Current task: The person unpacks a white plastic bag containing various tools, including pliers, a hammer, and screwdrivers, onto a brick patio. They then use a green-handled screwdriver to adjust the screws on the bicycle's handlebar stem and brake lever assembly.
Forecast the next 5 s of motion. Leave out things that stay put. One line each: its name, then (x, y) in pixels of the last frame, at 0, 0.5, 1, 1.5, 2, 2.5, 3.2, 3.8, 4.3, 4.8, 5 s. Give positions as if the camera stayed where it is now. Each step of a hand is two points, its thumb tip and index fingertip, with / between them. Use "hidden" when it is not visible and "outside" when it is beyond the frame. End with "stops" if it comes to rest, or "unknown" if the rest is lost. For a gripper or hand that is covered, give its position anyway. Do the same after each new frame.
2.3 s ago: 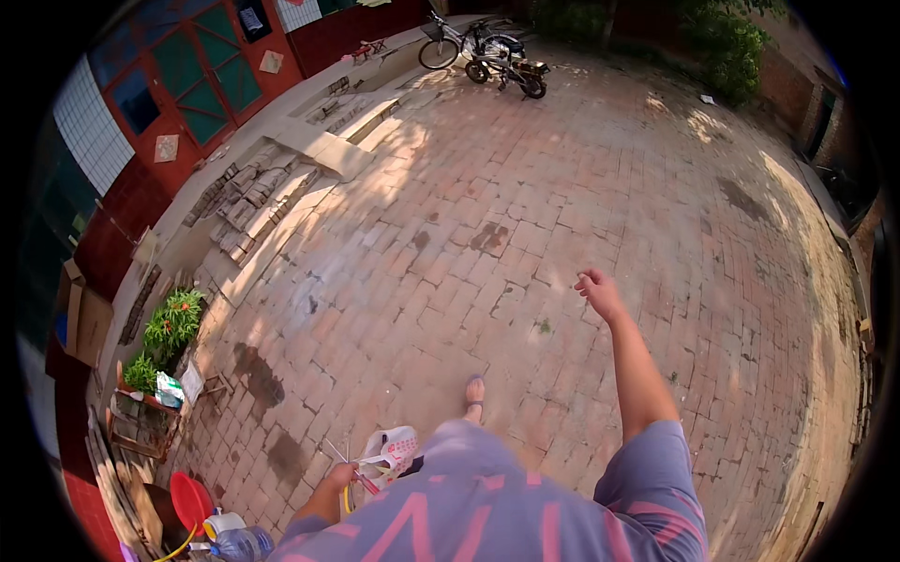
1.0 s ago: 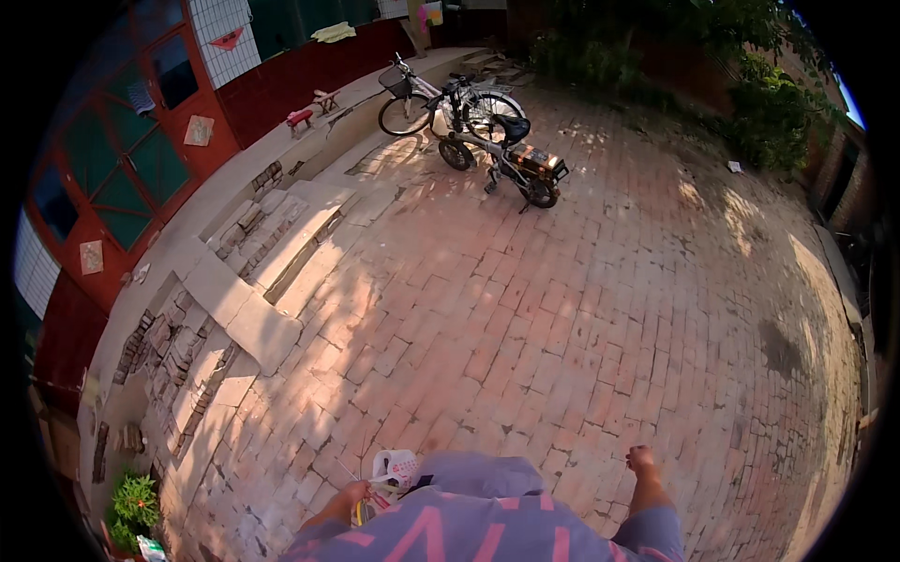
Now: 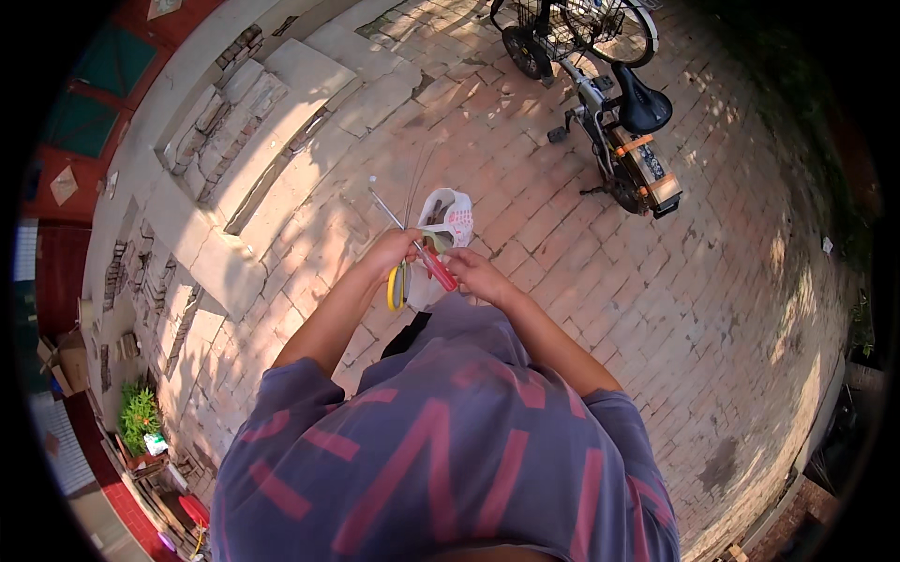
white bag with red print: (444, 225) (485, 122) (455, 112) (444, 109) (441, 103) (442, 128) stops
long red-handled screwdriver: (422, 253) (529, 131) (562, 149) (536, 157) (525, 157) (535, 175) (483, 88) (575, 19) (500, 10) (471, 116) (465, 137)
yellow-handled scissors: (398, 284) (453, 168) (473, 159) (465, 148) (442, 148) (458, 155) (454, 132) stops
light green ribbon: (439, 242) (479, 116) (468, 116) (455, 112) (439, 101) (440, 123) hidden hidden hidden hidden hidden
thin black cable ties: (416, 183) (455, 102) hidden hidden hidden hidden hidden hidden hidden hidden hidden
large tool with red-orange handle: hidden hidden hidden hidden (447, 113) (446, 127) (444, 145) stops
left hand: (418, 232)/(424, 242) (471, 109)/(469, 116) (468, 119)/(470, 122) (449, 107)/(459, 115) (435, 109)/(437, 115) (445, 130)/(450, 132) (418, 109)/(421, 114) outside outside (422, 117)/(425, 122) (441, 132)/(444, 143)
right hand: (446, 255)/(441, 256) (530, 138)/(533, 148) (557, 152)/(559, 162) (531, 159)/(531, 169) (519, 158)/(518, 167) (526, 174)/(525, 184) (496, 86)/(494, 93) (580, 22)/(577, 25) (557, 8)/(551, 14) (478, 113)/(480, 119) (464, 133)/(469, 139)

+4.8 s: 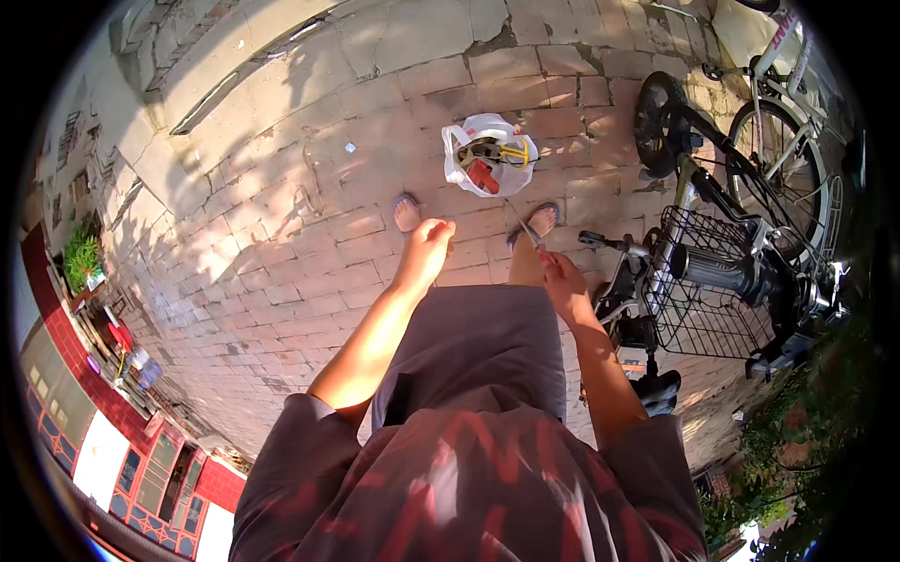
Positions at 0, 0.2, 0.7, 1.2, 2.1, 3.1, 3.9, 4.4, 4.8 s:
white bag with red print: (488, 156) (488, 156) (486, 148) (481, 142) (408, 241) stops
long red-handled screwdriver: (534, 239) (519, 197) hidden hidden hidden hidden hidden hidden hidden
clear screwdriver bit case with red label: hidden hidden (487, 178) (501, 170) (424, 332) (478, 451) (486, 533) (539, 536) (578, 487)
left hand: (451, 219)/(452, 226) (482, 197)/(475, 214) (457, 191)/(455, 198) (455, 193)/(455, 204) (389, 326)/(413, 285) (393, 363)/(484, 353) (352, 406)/(600, 424) (450, 465)/(635, 478) (502, 454)/(649, 452)
right hand: (545, 254)/(542, 252) (521, 197)/(523, 202) (500, 179)/(509, 180) (500, 179)/(520, 167) (496, 342)/(501, 326) (541, 512)/(587, 476) outside unknown

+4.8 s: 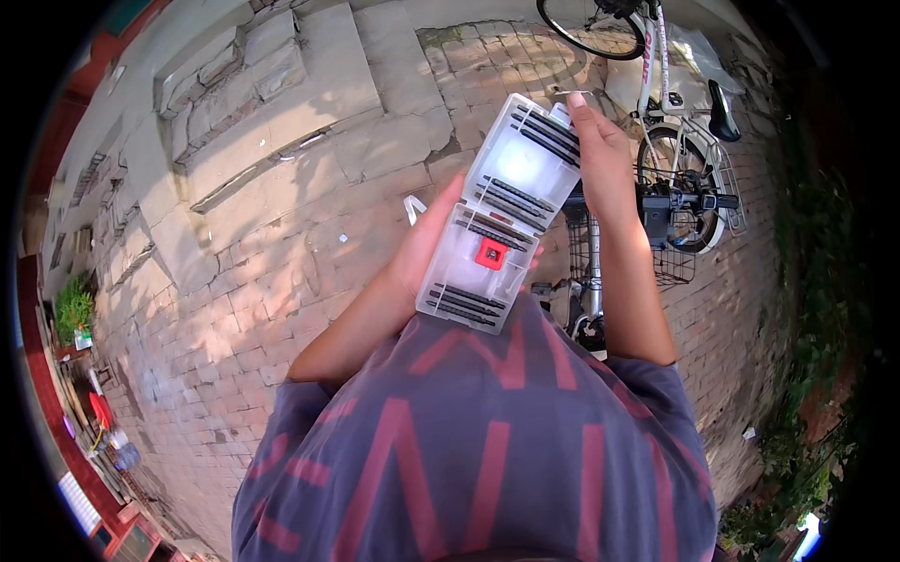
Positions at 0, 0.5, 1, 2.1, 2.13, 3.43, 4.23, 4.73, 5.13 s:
clear screwdriver bit case with red label: (499, 214) (499, 210) (492, 215) (465, 216) (466, 215) (461, 215) (478, 219) (445, 221) (471, 198)
left hand: (453, 170)/(530, 205) (458, 169)/(529, 202) (452, 177)/(523, 204) (428, 179)/(494, 188) (427, 179)/(491, 184) (421, 177)/(478, 178) (431, 183)/(507, 207) (385, 163)/(459, 171) (404, 180)/(458, 186)
right hand: (576, 94)/(550, 116) (586, 111)/(550, 111) (546, 145)/(540, 115) (492, 215)/(505, 160) (485, 226)/(498, 164) (503, 226)/(481, 191) (547, 136)/(519, 125) (476, 259)/(467, 210) (488, 213)/(502, 165)

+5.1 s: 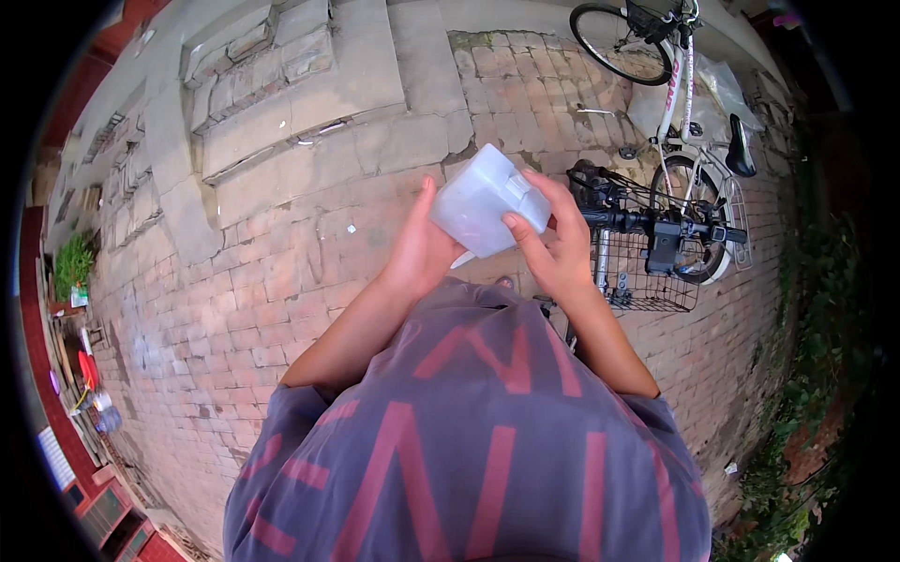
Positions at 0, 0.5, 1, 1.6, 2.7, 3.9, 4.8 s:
white bag with red print: (461, 260) (461, 260) (461, 260) (444, 203) (446, 219) (440, 214) (431, 214)
yellow-handled scissors: hidden hidden (469, 230) (469, 230) (466, 238) (454, 197) (454, 197)
clear screwdriver bit case with red label: (489, 202) (472, 227) (492, 282) (493, 290) hidden hidden hidden
light green ribbon: hidden hidden (444, 218) (444, 218) (444, 218) (493, 234) (469, 181)
large tool with red-orange handle: hidden hidden (449, 238) (449, 238) (449, 238) (449, 238) (414, 235)
left hand: (426, 177)/(477, 189) (447, 214)/(452, 219) (442, 269)/(441, 272) (461, 247)/(457, 238) (448, 264)/(448, 260) (444, 259)/(445, 253) (408, 253)/(405, 245)
right hand: (505, 218)/(525, 174) (508, 205)/(503, 191) (497, 274)/(501, 281) (481, 279)/(495, 285) (472, 250)/(480, 248) (502, 229)/(491, 229) (475, 238)/(468, 238)

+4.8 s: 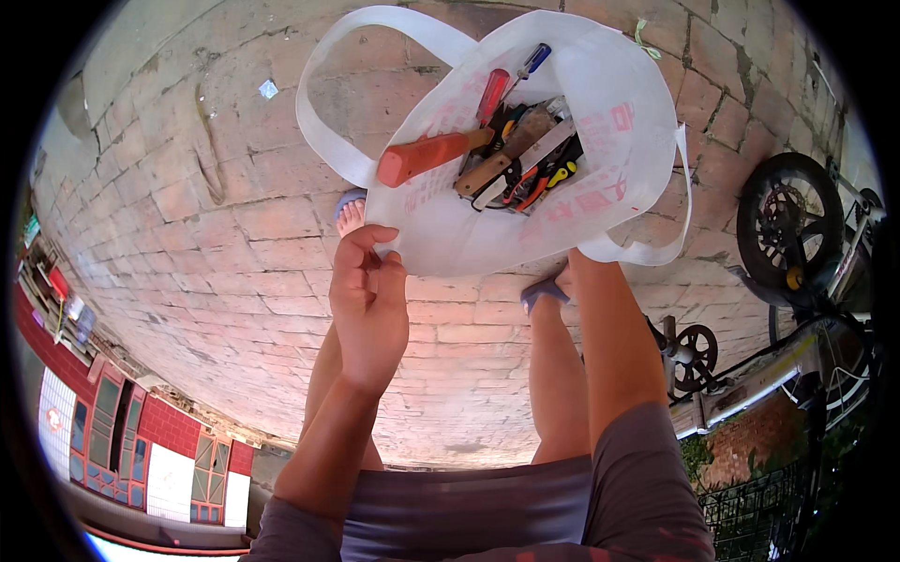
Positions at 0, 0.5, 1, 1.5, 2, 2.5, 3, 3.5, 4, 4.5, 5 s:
white bag with red print: (520, 148) (440, 125) (425, 118) (482, 184) (521, 131) (583, 119) (586, 99) (575, 104) (594, 110) stops
black toolkit pouch: hidden hidden hidden hidden hidden hidden hidden (516, 120) (516, 120) (543, 111) (576, 165)
large tool with red-orange handle: (429, 155) (332, 105) (355, 98) (382, 91) (365, 78) (421, 49) stops
orange-handled pliers: (526, 187) hidden hidden hidden (351, 105) (419, 114) stops
left hand: (396, 261)/(390, 231) (349, 219)/(351, 213) (327, 208)/(337, 208) (362, 222)/(356, 223) (436, 238)/(430, 236) (464, 257)/(471, 251) (509, 305)/(509, 288) (494, 297)/(495, 279) (509, 314)/(511, 294) (519, 315)/(518, 294) (501, 300)/(502, 279)
right hand: (585, 171)/(567, 158) (540, 154)/(527, 155) (499, 158)/(496, 173) (560, 288)/(559, 311) (619, 227)/(612, 239) (681, 186)/(677, 195) (477, 148)/(472, 121) (552, 162)/(582, 143) (492, 166)/(496, 155) (543, 139)/(573, 118) (577, 193)/(573, 167)

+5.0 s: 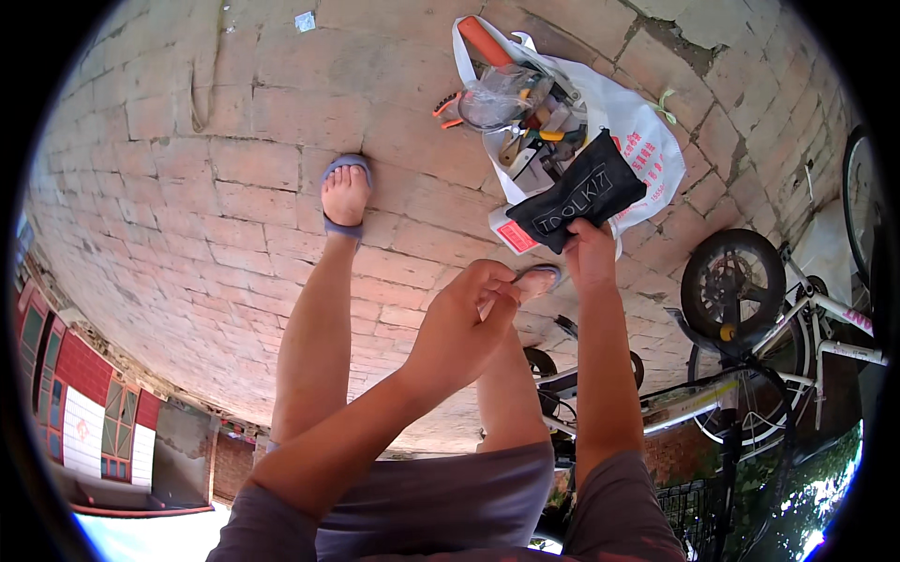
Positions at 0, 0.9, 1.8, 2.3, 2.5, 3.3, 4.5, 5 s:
black toolkit pouch: (577, 194) (494, 224) (479, 229) (478, 255) (488, 253) (499, 263) (458, 229) (508, 196)
left hand: (515, 302)/(516, 283) (498, 290)/(486, 299) (474, 297)/(459, 304) (485, 323)/(477, 323) (488, 320)/(479, 319) (502, 342)/(499, 333) (461, 275)/(451, 278) (479, 105)/(468, 83)
right hand: (570, 217)/(571, 193) (542, 207)/(535, 177) (495, 138)/(491, 126) (563, 147)/(566, 138) (524, 139)/(539, 127) (612, 197)/(622, 201) (532, 153)/(534, 126) (582, 154)/(590, 135)

